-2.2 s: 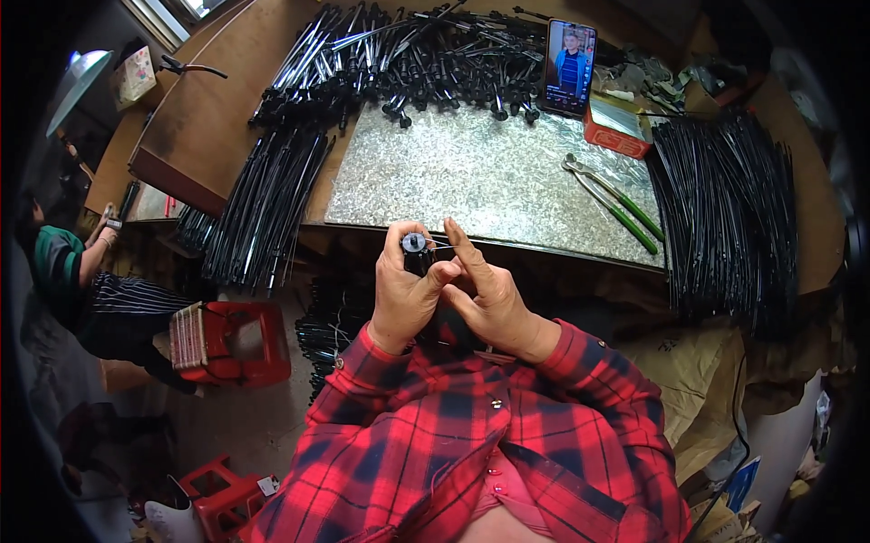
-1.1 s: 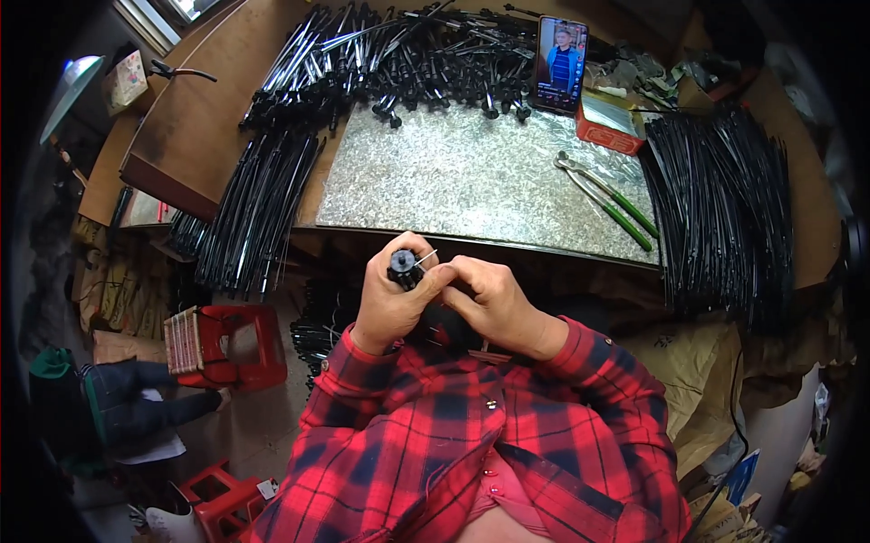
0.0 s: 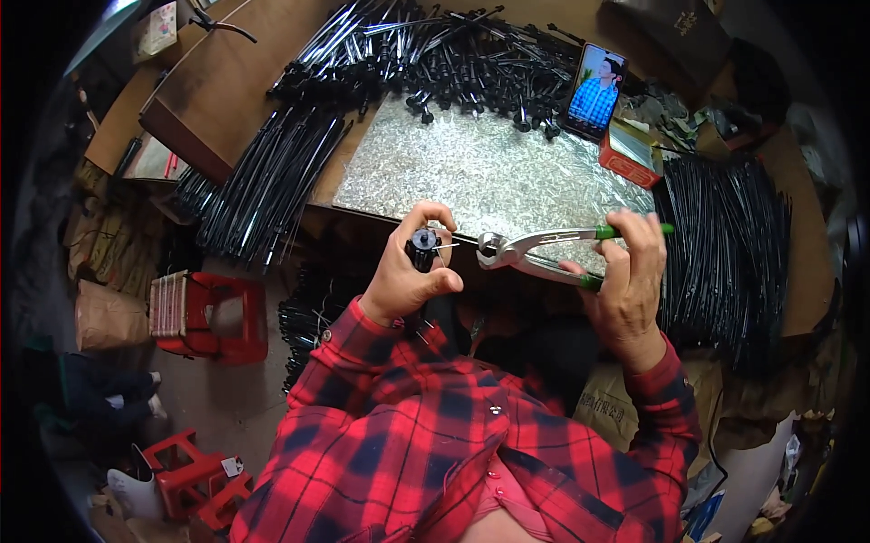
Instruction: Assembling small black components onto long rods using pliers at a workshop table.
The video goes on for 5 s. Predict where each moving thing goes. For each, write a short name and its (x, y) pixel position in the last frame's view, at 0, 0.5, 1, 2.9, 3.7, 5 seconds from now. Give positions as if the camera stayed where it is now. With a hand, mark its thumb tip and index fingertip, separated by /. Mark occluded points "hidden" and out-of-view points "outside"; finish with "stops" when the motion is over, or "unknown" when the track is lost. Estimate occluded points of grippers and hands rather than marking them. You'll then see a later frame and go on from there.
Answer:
black umbrella frame with shaft and ribs: (423, 251) (443, 247) (435, 253) (447, 272) (372, 244) (434, 273)
green-handled pliers: (560, 254) (549, 256) (522, 276) (533, 305) (611, 221) (621, 224)
left hand: (468, 281)/(449, 227) (489, 268)/(474, 226) (469, 287)/(463, 235) (495, 300)/(480, 262) (234, 163)/(253, 179) (437, 253)/(427, 222)
right hand: (574, 259)/(603, 247) (563, 252)/(591, 258) (542, 306)/(563, 290) (556, 334)/(561, 271) (582, 253)/(595, 228) (444, 294)/(463, 242)

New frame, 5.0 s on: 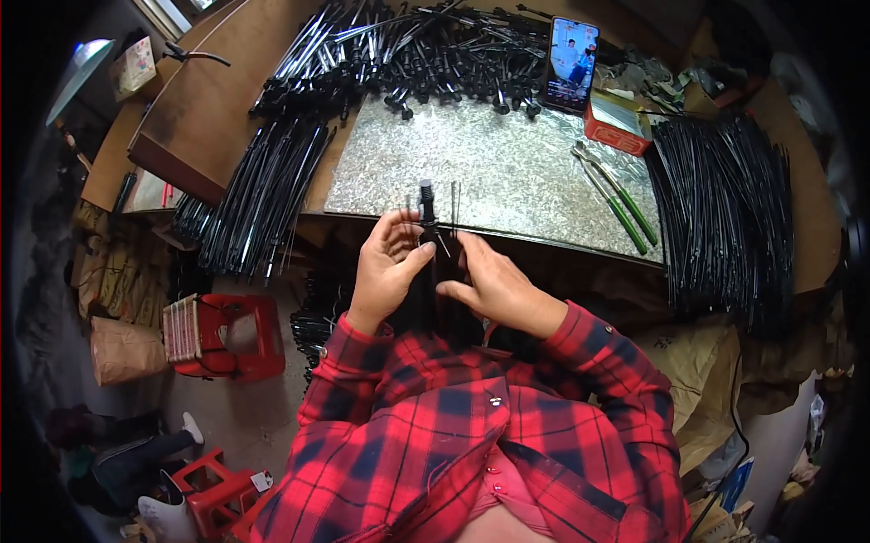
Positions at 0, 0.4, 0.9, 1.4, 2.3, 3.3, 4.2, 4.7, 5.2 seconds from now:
black umbrella frame with shaft and ribs: (430, 265) (422, 266) (422, 270) (419, 271) (420, 269) (415, 272) stops
left hand: (430, 244)/(417, 215) (415, 248)/(404, 229) (417, 258)/(408, 244) (414, 244)/(410, 229) (415, 242)/(412, 221) (407, 249)/(406, 223) (405, 249)/(400, 231) stops
right hand: (443, 284)/(456, 231) (432, 274)/(431, 227) (426, 289)/(433, 281) (424, 279)/(429, 266) (427, 273)/(435, 267) (427, 276)/(434, 269) (427, 280)/(431, 271) (421, 285)/(424, 244) (417, 279)/(427, 221)

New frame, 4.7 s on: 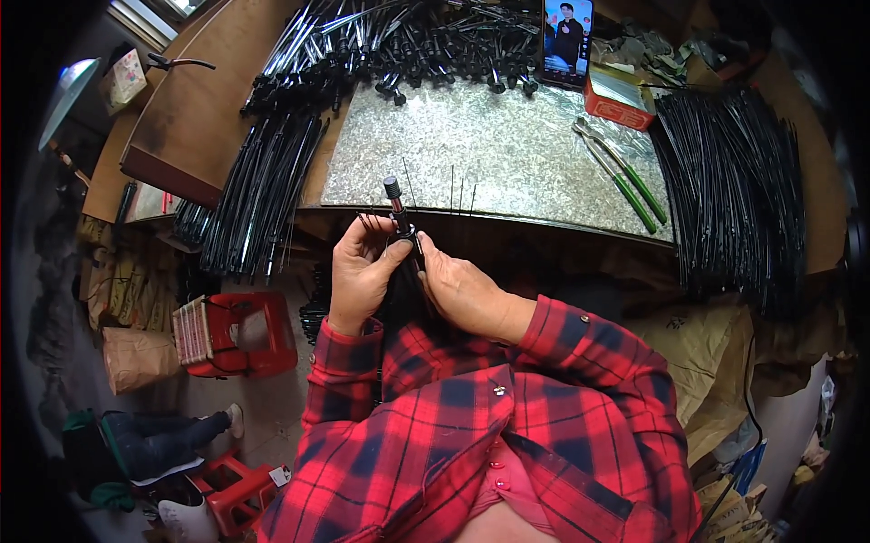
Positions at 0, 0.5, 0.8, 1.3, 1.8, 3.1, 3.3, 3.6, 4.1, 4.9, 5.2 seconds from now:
black umbrella frame with shaft and ribs: (412, 265) (409, 262) (407, 261) (409, 257) (405, 264) (398, 250) (399, 251) (400, 250) (405, 253) (400, 244) (413, 254)
left hand: (406, 242)/(396, 224) (405, 236)/(398, 223) (399, 233)/(393, 217) (403, 239)/(400, 220) (407, 252)/(385, 209) (408, 249)/(408, 226) (409, 248)/(411, 226) (410, 247)/(412, 223) (424, 247)/(419, 234) (423, 238)/(418, 237) (440, 251)/(429, 255)
right hand: (423, 275)/(425, 233) (419, 269)/(425, 209) (422, 274)/(417, 218) (420, 267)/(423, 216) (427, 277)/(410, 229) (412, 269)/(423, 260) (414, 269)/(428, 263) (415, 271)/(430, 270) (418, 269)/(437, 268) (606, 173)/(623, 164) (615, 177)/(631, 176)

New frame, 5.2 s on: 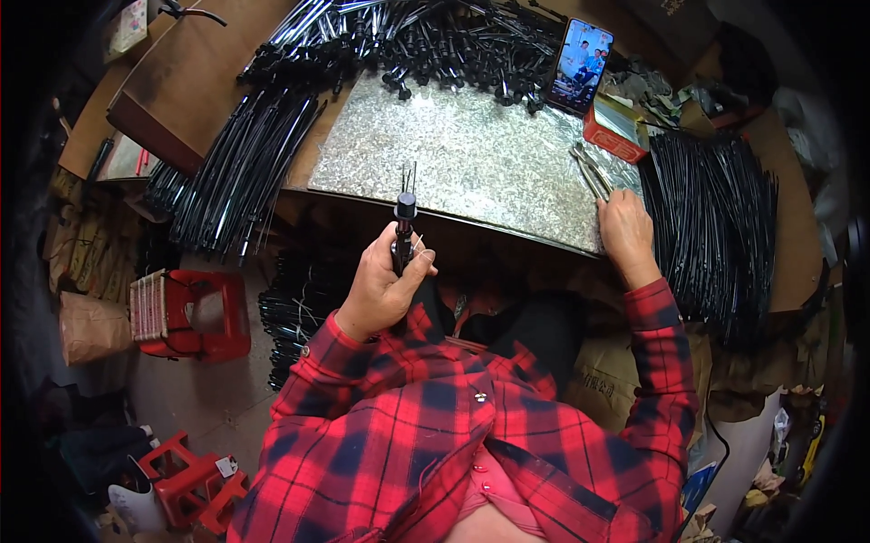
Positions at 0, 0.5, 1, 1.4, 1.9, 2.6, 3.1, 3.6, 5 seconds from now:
black umbrella frame with shaft and ribs: (402, 252) (398, 253) (399, 251) (407, 243) (414, 243) (408, 254) (413, 251) (419, 266) (417, 259)
green-handled pliers: (602, 190) (522, 226) (495, 239) (497, 246) (504, 249) (486, 285) (486, 292) (485, 317) (493, 291)
left hand: (431, 253)/(418, 255) (428, 260)/(414, 256) (436, 280)/(419, 231) (447, 254)/(433, 230) (453, 259)/(441, 233) (436, 285)/(432, 248) (451, 278)/(442, 249) (444, 304)/(450, 267) (454, 277)/(438, 252)
right hand: (600, 202)/(615, 204) (537, 247)/(560, 242) (521, 243)/(523, 219) (521, 250)/(534, 249) (522, 259)/(538, 258) (509, 312)/(518, 296) (496, 334)/(508, 283) (508, 313)/(480, 359) (509, 320)/(521, 267)

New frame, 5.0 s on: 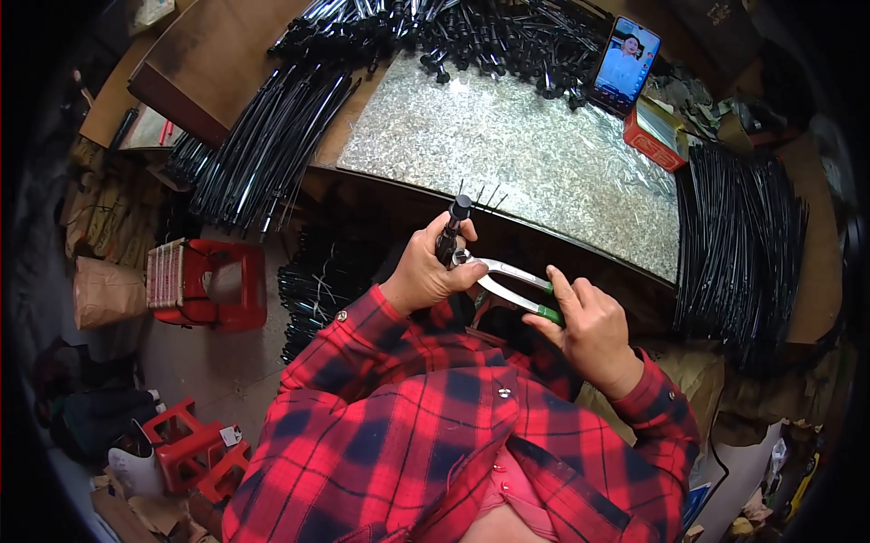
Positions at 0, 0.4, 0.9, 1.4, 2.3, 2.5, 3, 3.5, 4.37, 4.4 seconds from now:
black umbrella frame with shaft and ribs: (447, 248) (469, 228) (291, 106) hidden hidden hidden hidden hidden hidden hidden
green-handled pliers: (522, 289) (559, 244) (646, 196) (684, 222) stops
bunch of thin black umbrella ribs: hidden hidden hidden hidden hidden hidden (771, 220) (774, 228) (615, 68) (599, 63)
left hand: (484, 270)/(470, 243) (478, 256)/(458, 212) (274, 94)/(263, 56) (324, 130)/(298, 96) unknown
right hand: (535, 320)/(553, 267) (582, 270)/(594, 238) (630, 229)/(650, 206) (745, 221)/(758, 212) (763, 211)/(769, 208) (778, 205)/(789, 210) (759, 197)/(768, 201) (773, 212)/(773, 211) (594, 63)/(589, 66) (573, 68)/(568, 73)

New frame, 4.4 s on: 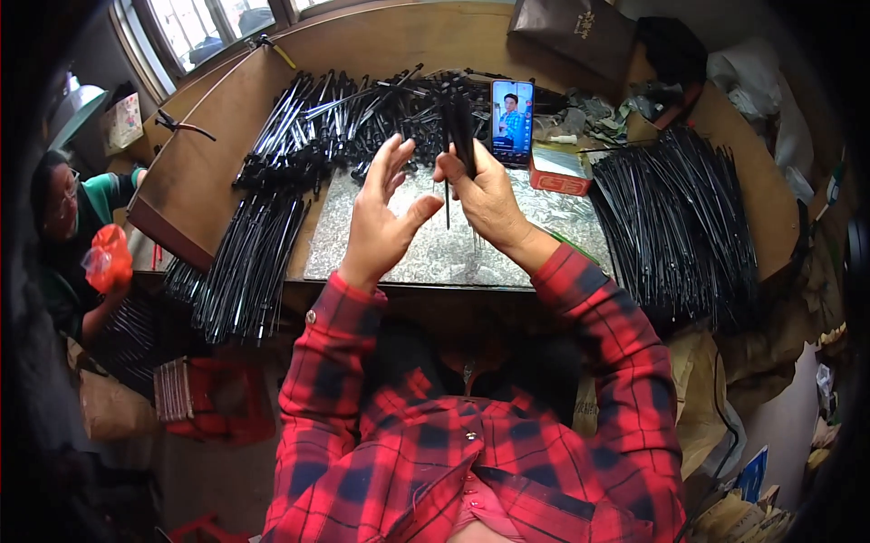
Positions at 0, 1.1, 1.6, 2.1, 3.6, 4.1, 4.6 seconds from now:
bunch of thin black umbrella ribs: (461, 143) (398, 238) (413, 248) (420, 243) (442, 200) (439, 184) (389, 164)
left hand: (443, 200)/(397, 138) (291, 206)/(327, 195) (305, 223)/(351, 210) (330, 217)/(363, 215) (327, 232)/(332, 232) (307, 211)/(318, 211) (401, 143)/(415, 148)
right hand: (441, 156)/(442, 160) (477, 261)/(481, 286) (500, 266)/(503, 274) (496, 268)/(500, 288) (566, 247)/(555, 269) (578, 259)/(556, 282) (505, 349)/(504, 333)

